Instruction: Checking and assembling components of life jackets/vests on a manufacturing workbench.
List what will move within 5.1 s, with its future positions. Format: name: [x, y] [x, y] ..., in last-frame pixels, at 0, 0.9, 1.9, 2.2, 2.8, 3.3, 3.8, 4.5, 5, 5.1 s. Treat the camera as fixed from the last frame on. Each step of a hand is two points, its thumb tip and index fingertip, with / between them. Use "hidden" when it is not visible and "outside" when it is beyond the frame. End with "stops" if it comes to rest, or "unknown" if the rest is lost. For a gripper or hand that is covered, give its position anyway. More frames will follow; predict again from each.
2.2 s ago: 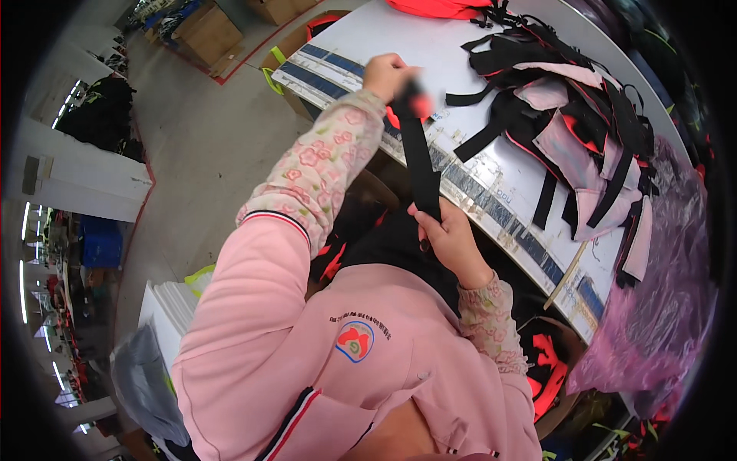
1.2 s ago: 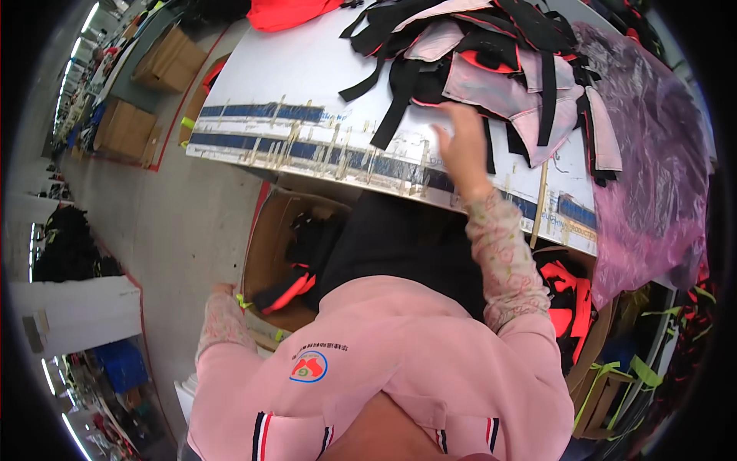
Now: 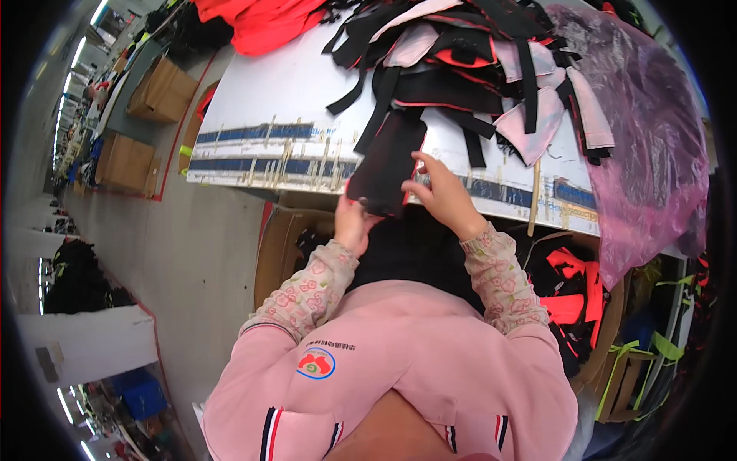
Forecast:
black and orange padded strap: [387, 164] [392, 164] [385, 182] [387, 189] [431, 160] [421, 168] [407, 177] [422, 182] stops
left hand: [365, 198]/[363, 181] [382, 207]/[379, 184] [369, 191]/[386, 189] [353, 180]/[367, 180] [378, 184]/[390, 184] [349, 171]/[371, 165] [352, 169]/[367, 166] [385, 218]/[392, 186] [387, 216]/[397, 193] [381, 198]/[393, 188]
right hand: [409, 189]/[416, 157] [405, 197]/[401, 184] [413, 183]/[406, 183] [405, 183]/[382, 185] [442, 161]/[411, 159] [455, 158]/[428, 159] [433, 168]/[411, 172] [437, 172]/[416, 175] [423, 187]/[415, 176] [425, 184]/[421, 175]

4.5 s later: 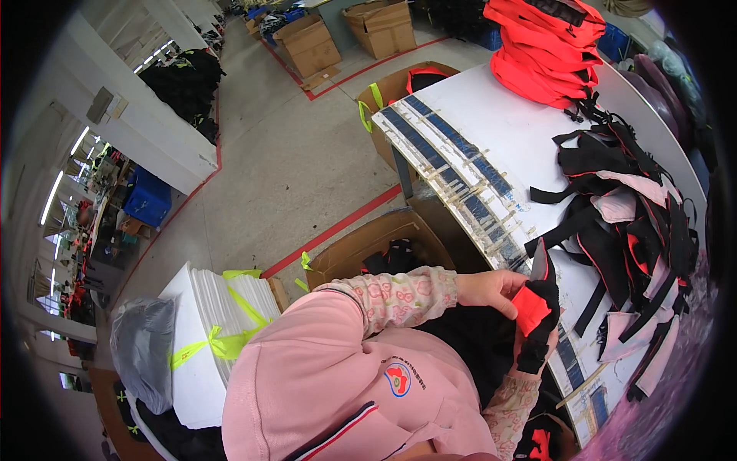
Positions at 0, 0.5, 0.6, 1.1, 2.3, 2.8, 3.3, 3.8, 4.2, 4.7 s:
black and orange padded strap: [538, 305] [544, 312] [540, 308] [522, 295] [526, 268] [534, 242] [486, 192] [408, 193] [341, 251] [398, 289]
left hand: [517, 317]/[538, 300] [521, 318]/[540, 310] [529, 302]/[539, 303] [515, 269]/[532, 278] [524, 279]/[519, 278] [539, 233]/[530, 228] [485, 140]/[472, 141] [386, 112]/[377, 118] [321, 220]/[315, 222] [443, 218]/[443, 218]
right hand: [559, 313]/[545, 300] [544, 315]/[544, 301] [545, 313]/[546, 303] [547, 299]/[533, 287] [511, 302]/[533, 294] [512, 271]/[529, 265] [471, 276]/[466, 278] [447, 319]/[446, 314] [579, 312]/[594, 306] [616, 348]/[625, 341]

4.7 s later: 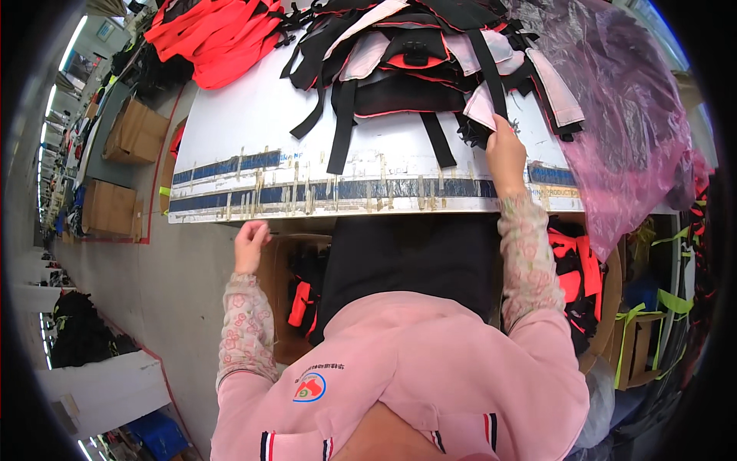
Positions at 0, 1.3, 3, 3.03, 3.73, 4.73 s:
black and orange padded strap: [484, 106] [346, 173] [356, 182] [357, 185] [370, 161] [364, 178]
left hand: [264, 228]/[266, 227] [370, 226]/[346, 182] [331, 188]/[350, 185] [329, 188]/[347, 185] [334, 193]/[363, 192] [323, 192]/[345, 183]
right hand: [496, 133]/[497, 119] [383, 193]/[378, 189] [385, 186]/[376, 187] [380, 190]/[369, 191] [395, 177]/[390, 179] [406, 162]/[392, 164]

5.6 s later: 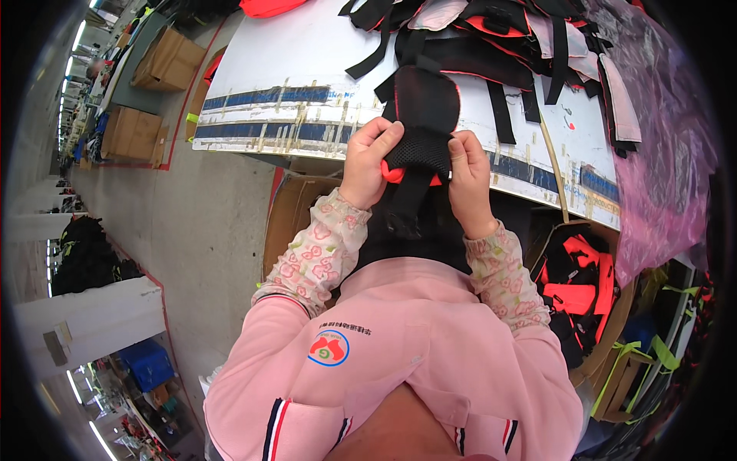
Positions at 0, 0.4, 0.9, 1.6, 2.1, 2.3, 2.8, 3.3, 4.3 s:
black and orange padded strap: [421, 133] [403, 120] [406, 162] [395, 139] [353, 104] [336, 101] [254, 168] [309, 253] [309, 253]
black and orange padded strap: [621, 99] [621, 99] [621, 99] [621, 99] [621, 99] [621, 99] [621, 99] [621, 99] [545, 76]
left hand: [398, 128]/[403, 135] [381, 121]/[385, 128] [397, 137]/[410, 147] [408, 142]/[402, 148] [346, 73]/[338, 82] [322, 63]/[312, 73] [196, 120]/[193, 132] [239, 244]/[235, 248] [352, 133]/[347, 119]
right hand: [450, 141]/[444, 149] [423, 152]/[404, 146] [395, 191]/[407, 155] [397, 183]/[411, 160] [373, 176]/[363, 181] [366, 181]/[362, 191] [367, 269]/[376, 277] [557, 127]/[557, 120] [531, 132]/[534, 132]

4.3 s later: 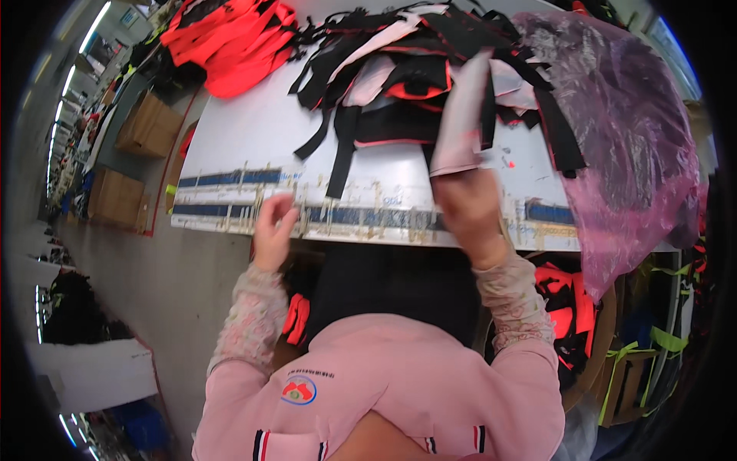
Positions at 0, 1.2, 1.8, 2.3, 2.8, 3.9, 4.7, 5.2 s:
black and orange padded strap: [461, 127] [374, 204] [373, 219] [357, 227] [369, 207] [341, 201] [353, 205] [295, 195]
left hand: [296, 214]/[291, 201] [349, 241]/[342, 222] [353, 227]/[375, 225] [331, 204]/[353, 206] [330, 215]/[348, 211] [309, 200]/[322, 206] [352, 211]/[351, 216] [279, 168]/[276, 173]
right hand: [447, 189]/[448, 189] [385, 220]/[383, 219] [403, 205]/[402, 205] [371, 216]/[354, 211] [396, 209]/[391, 209] [365, 227]/[339, 240] [355, 248]/[362, 235] [333, 257]/[336, 264]

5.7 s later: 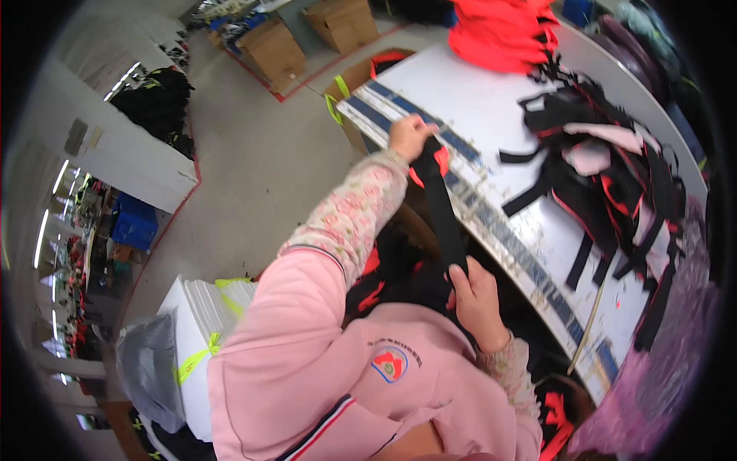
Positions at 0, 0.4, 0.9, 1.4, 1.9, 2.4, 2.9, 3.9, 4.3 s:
black and orange padded strap: [431, 167] [383, 172] [384, 266] [384, 266] hidden hidden hidden hidden hidden
black and orange padded strap: [654, 311] [654, 311] [660, 314] [675, 294] [575, 238] [562, 235] [563, 231] [543, 239] [539, 241]
left hand: [436, 129]/[423, 133] [361, 112]/[350, 118] [309, 225]/[304, 230] [388, 160]/[387, 163] [504, 261]/[508, 251] [504, 283]/[513, 260] [502, 262]/[505, 244] [486, 240]/[498, 247] [506, 249]/[517, 260]
right hand: [455, 268]/[453, 280] [448, 300]/[452, 309] [641, 333]/[654, 336] [661, 312]/[662, 313] [498, 277]/[507, 271] [515, 281]/[530, 263] [520, 253]/[528, 247] [517, 255]/[517, 253] [539, 262]/[531, 261]

